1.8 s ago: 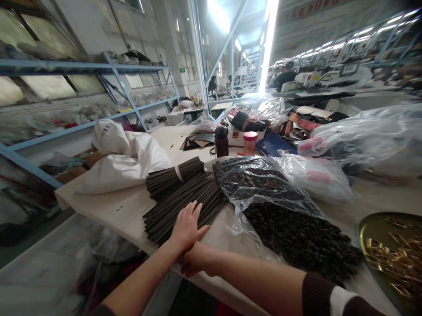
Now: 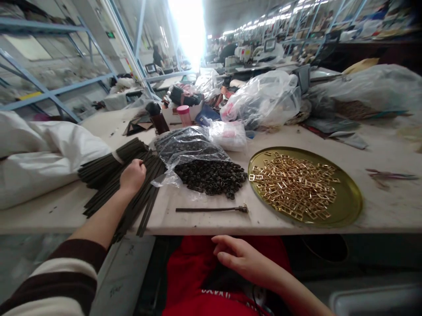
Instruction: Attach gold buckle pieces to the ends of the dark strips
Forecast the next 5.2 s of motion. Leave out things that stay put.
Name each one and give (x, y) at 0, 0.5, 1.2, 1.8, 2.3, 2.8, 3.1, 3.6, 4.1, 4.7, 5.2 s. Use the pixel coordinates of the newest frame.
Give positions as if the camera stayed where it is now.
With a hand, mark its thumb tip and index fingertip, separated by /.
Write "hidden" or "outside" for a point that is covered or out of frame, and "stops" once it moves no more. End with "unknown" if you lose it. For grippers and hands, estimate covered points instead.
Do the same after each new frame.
dark strip: (142, 163) (212, 244) (211, 253) (214, 249) (213, 252) (217, 244) (218, 244) (218, 239) (220, 220) (214, 216) (194, 227)
left hand: (144, 165)/(142, 163) (225, 237)/(224, 242) (221, 236)/(230, 241) (224, 236)/(230, 241) (222, 240)/(229, 244) (221, 237)/(228, 244) (222, 238)/(228, 247) (218, 237)/(222, 248) (187, 228)/(188, 229) (180, 218)/(180, 216) (195, 223)/(200, 231)
right hand: (219, 257)/(211, 243) (233, 214)/(237, 226) (231, 213)/(236, 225) (230, 216)/(238, 228) (231, 219)/(236, 233) (227, 225)/(236, 240) (225, 226)/(233, 240) (230, 220)/(239, 231) (261, 210)/(271, 219) (257, 216)/(266, 225) (220, 234)/(218, 236)

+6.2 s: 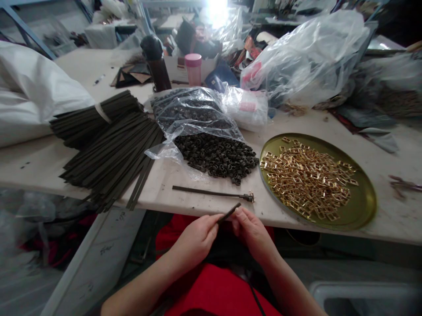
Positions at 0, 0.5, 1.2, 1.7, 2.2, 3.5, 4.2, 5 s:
dark strip: (215, 224) (215, 223) (210, 226) (211, 252) (214, 246) (231, 248) (234, 250) (221, 236)
left hand: (221, 226)/(228, 221) (217, 226)/(221, 220) (213, 229)/(219, 223) (227, 236)/(236, 236) (225, 233)/(236, 233) (235, 247)/(244, 239) (238, 250)/(247, 240) (225, 238)/(230, 225)
right hand: (236, 210)/(234, 224) (234, 216)/(231, 213) (242, 213)/(239, 208) (238, 211)/(234, 216) (240, 208)/(237, 217) (243, 205)/(235, 205) (243, 205)/(236, 208) (249, 207)/(241, 208)

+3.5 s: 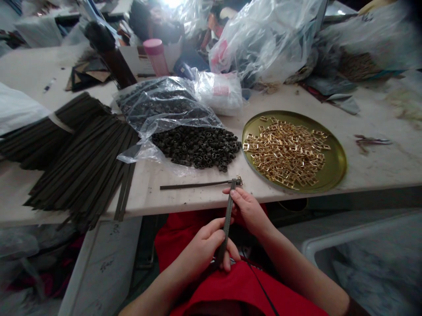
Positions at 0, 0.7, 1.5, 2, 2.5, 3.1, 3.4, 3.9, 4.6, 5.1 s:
dark strip: (226, 233) (228, 235) (215, 224) (215, 227) (216, 228) (214, 224) (214, 235) (213, 242) (214, 227) (230, 203)
left hand: (228, 232)/(236, 222) (231, 234)/(239, 222) (218, 226)/(222, 213) (218, 229)/(223, 216) (219, 230)/(223, 218) (217, 225)/(220, 218) (219, 225)/(225, 233) (219, 229)/(228, 231) (219, 223)/(224, 224) (232, 213)/(233, 218)
right hand: (230, 191)/(224, 192) (231, 190)/(225, 195) (236, 191)/(229, 194) (235, 191)/(228, 195) (236, 192)/(229, 195) (232, 193)/(224, 197) (232, 192)/(231, 206) (231, 193)/(235, 207) (223, 201)/(227, 209) (241, 163)/(236, 171)

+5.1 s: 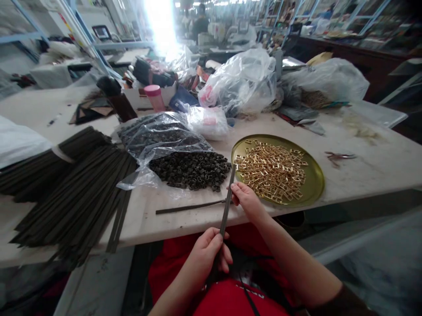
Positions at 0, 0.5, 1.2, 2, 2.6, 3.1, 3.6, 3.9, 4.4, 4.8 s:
dark strip with gold buckle: (196, 206) (196, 206) (196, 206) (196, 207) (197, 206) (191, 208) (195, 212) (199, 214) (203, 215) (203, 212)
dark strip: (224, 224) (229, 219) (232, 225) (220, 230) (217, 218) (215, 221) (218, 218) stops
left hand: (226, 234)/(227, 239) (236, 236)/(235, 240) (242, 262)/(238, 241) (196, 213)/(199, 208) (194, 209)/(198, 205) (160, 224)/(168, 210) (166, 220)/(166, 220) (166, 231)/(171, 226) (166, 232)/(170, 224) (168, 216)/(168, 219)
right hand: (231, 185)/(228, 191) (232, 181)/(227, 186) (233, 180)/(229, 184) (225, 216)/(224, 220) (223, 203)/(219, 200) (222, 202)/(218, 200) (222, 207)/(218, 205) (222, 208)/(218, 206) (224, 210)/(221, 210) (225, 206)/(224, 212)

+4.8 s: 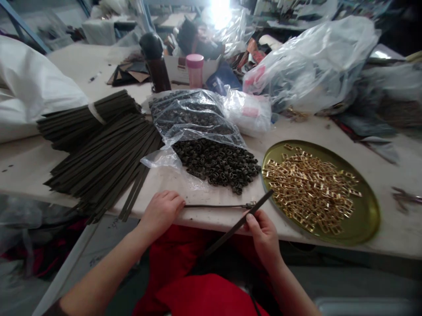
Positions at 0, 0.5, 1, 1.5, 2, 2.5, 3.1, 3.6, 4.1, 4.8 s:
dark strip with gold buckle: (216, 206) (205, 203) stops
dark strip: (238, 225) (247, 219) (235, 232) (223, 220) (218, 217) (221, 226) (225, 222) (216, 212) (218, 217) (224, 220)
small dark loop: hidden hidden hidden (251, 202) (240, 198) (238, 213) (229, 219) hidden hidden hidden
left hand: (184, 203)/(182, 205) (246, 223)/(247, 210) (237, 234)/(232, 245) (223, 222)/(225, 230) (219, 218)/(219, 227) (220, 230)/(219, 242) (226, 223)/(229, 212) (218, 211)/(220, 222) (221, 217)/(224, 225) (230, 221)/(228, 229)
right hand: (249, 214)/(246, 219) (257, 214)/(253, 224) (243, 225)/(243, 233) (248, 202)/(245, 203) (240, 199)/(240, 198) (243, 217)/(241, 206) (225, 231)/(227, 206) (236, 192)/(237, 193) (246, 196)/(250, 196) (270, 173)/(267, 175)

